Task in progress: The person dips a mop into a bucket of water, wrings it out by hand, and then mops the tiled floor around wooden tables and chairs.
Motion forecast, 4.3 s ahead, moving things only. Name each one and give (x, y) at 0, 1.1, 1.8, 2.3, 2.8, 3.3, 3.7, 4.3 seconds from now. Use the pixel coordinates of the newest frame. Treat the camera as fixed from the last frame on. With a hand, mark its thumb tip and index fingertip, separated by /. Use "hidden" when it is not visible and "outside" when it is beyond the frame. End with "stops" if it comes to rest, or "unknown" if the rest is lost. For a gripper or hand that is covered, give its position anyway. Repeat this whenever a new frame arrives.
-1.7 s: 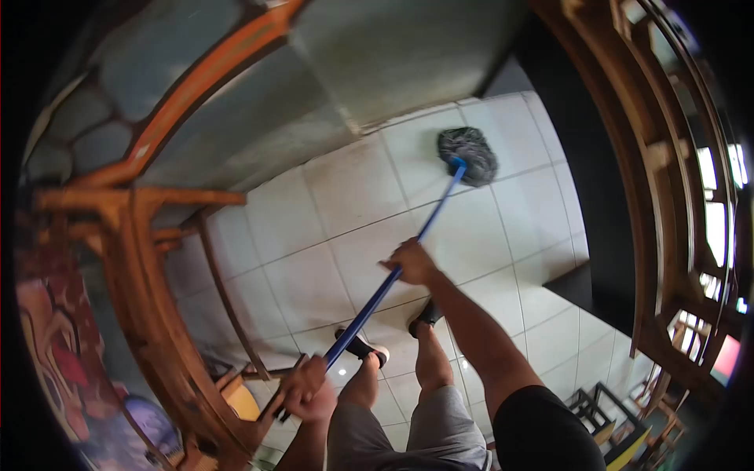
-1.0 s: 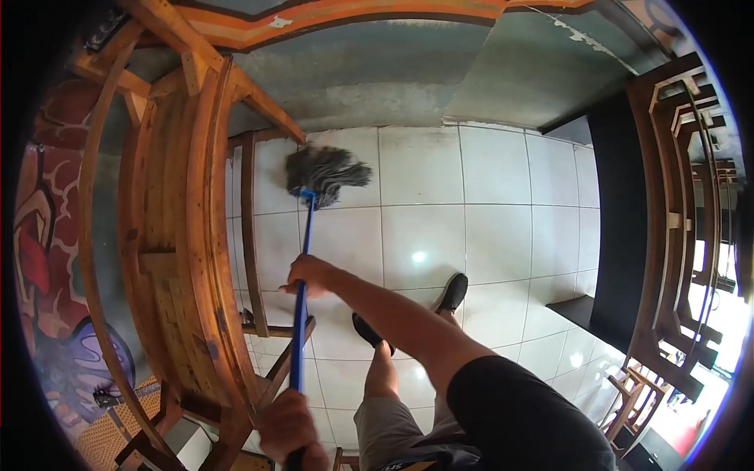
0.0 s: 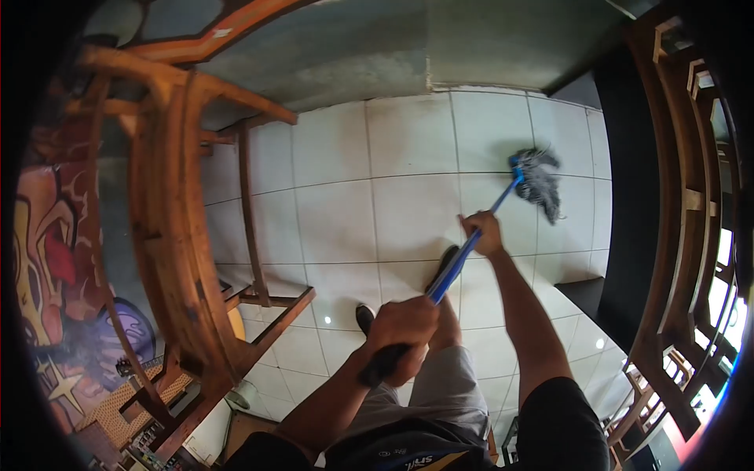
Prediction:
blue-handled mop with grey strings: (497, 205) (529, 301) (409, 368) (371, 368) (521, 418) (535, 437) (553, 432) (533, 449)
left hand: (427, 351)/(409, 347) (416, 428)/(415, 415) outside (258, 445)/(256, 448) outside outside outside outside/(524, 464)
right hand: (459, 220)/(470, 233) (466, 295)/(461, 291) (358, 353)/(369, 358) (323, 375)/(329, 371) (473, 387)/(473, 388) (514, 413)/(507, 419) (544, 404)/(534, 405) (518, 417)/(508, 423)

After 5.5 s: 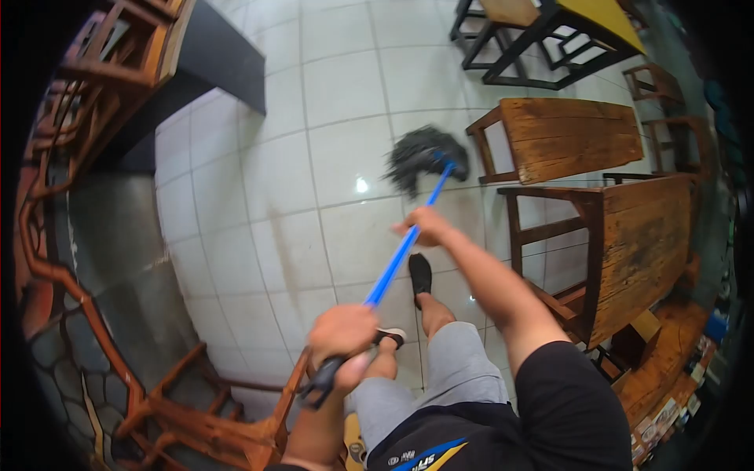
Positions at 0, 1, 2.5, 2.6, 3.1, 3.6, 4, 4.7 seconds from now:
blue-handled mop with grey strings: (432, 198) (282, 377) (352, 432) (366, 431) (506, 370) (421, 385) (356, 456) (422, 439)
left hand: (364, 364)/(340, 353) outside outside outside outside unknown
right hand: (390, 231)/(408, 236) (285, 392)/(297, 385) (350, 433)/(360, 425) (356, 435)/(365, 425) (459, 360)/(467, 357) (400, 410)/(414, 403) (358, 442)/(370, 436) (425, 410)/(437, 409)

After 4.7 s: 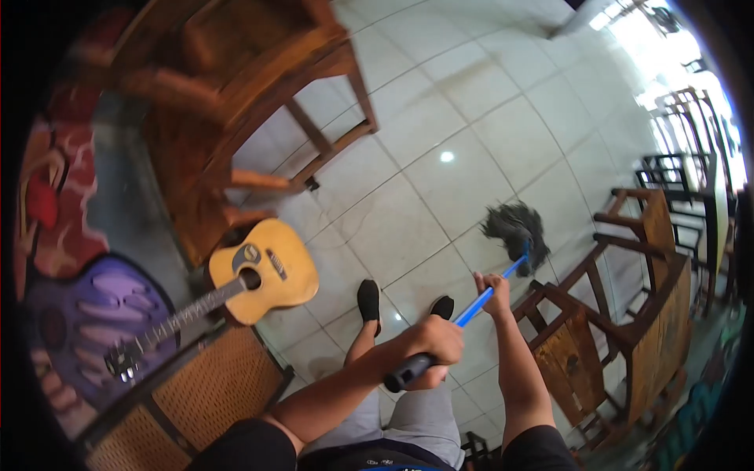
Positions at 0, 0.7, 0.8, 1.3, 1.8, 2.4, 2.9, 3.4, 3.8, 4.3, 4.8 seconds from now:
blue-handled mop with grey strings: (509, 271) (402, 269) (441, 292) (451, 353) (309, 363) (406, 420) (359, 409) (412, 443) (346, 443) (425, 457) (412, 467)
left hand: (434, 374)/(424, 361) outside/(351, 461) outside (405, 463)/(397, 458) outside outside outside outside outside outside outside
right hand: (471, 273)/(480, 287) (358, 286)/(377, 291) (387, 301)/(404, 306) (441, 333)/(455, 342) (310, 353)/(327, 353) (394, 384)/(404, 390) (323, 401)/(333, 396) (395, 409)/(404, 415) (311, 418)/(324, 418) (379, 439)/(384, 437) (382, 429)/(384, 432)

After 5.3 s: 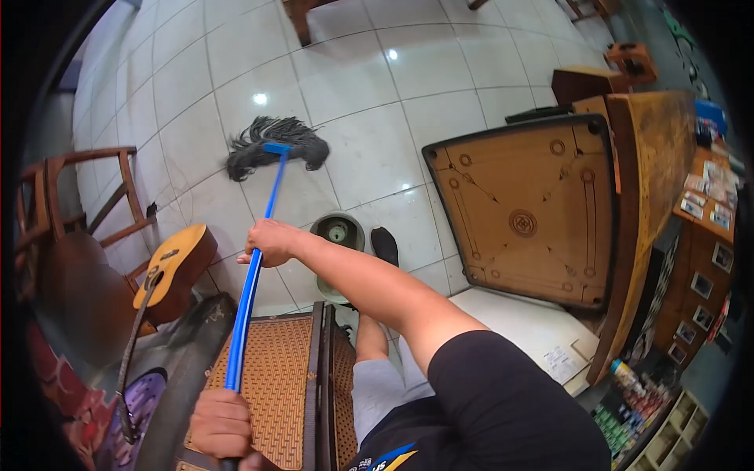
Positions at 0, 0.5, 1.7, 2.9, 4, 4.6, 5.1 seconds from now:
blue-handled mop with grey strings: (271, 207) (386, 192) (354, 222) (438, 295) (458, 311) (485, 334) (466, 380)
left hand: (274, 455)/(245, 444) (353, 448)/(312, 433) outside outside (495, 465)/(475, 468) outside outside
right hand: (243, 260)/(264, 258) (318, 227)/(337, 235) (306, 257)/(326, 263) (361, 291)/(375, 298) (386, 313)/(398, 314) (412, 324)/(415, 331) (407, 358)/(410, 362)

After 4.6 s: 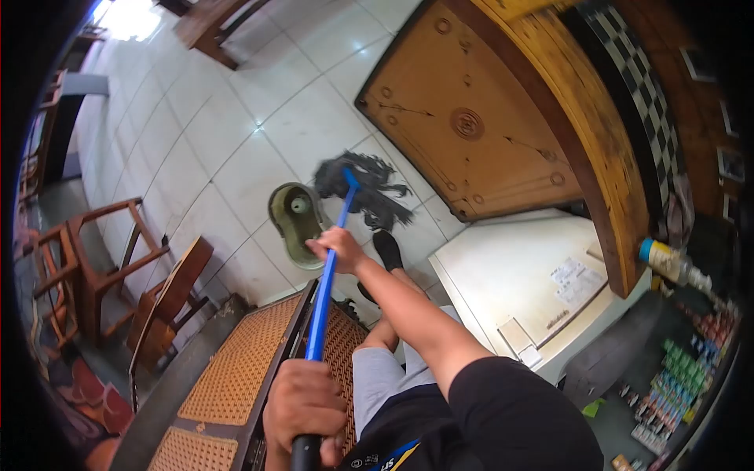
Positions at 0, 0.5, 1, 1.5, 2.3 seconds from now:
blue-handled mop with grey strings: (343, 218) (353, 292) (326, 309) (351, 306) (353, 343)
left hand: (356, 438)/(319, 426) (353, 467)/(331, 456) outside/(355, 463) (410, 468)/(398, 460) outside
right hand: (310, 244)/(327, 256) (325, 289)/(342, 298) (317, 305)/(334, 311) (331, 306)/(349, 309) (344, 340)/(360, 341)

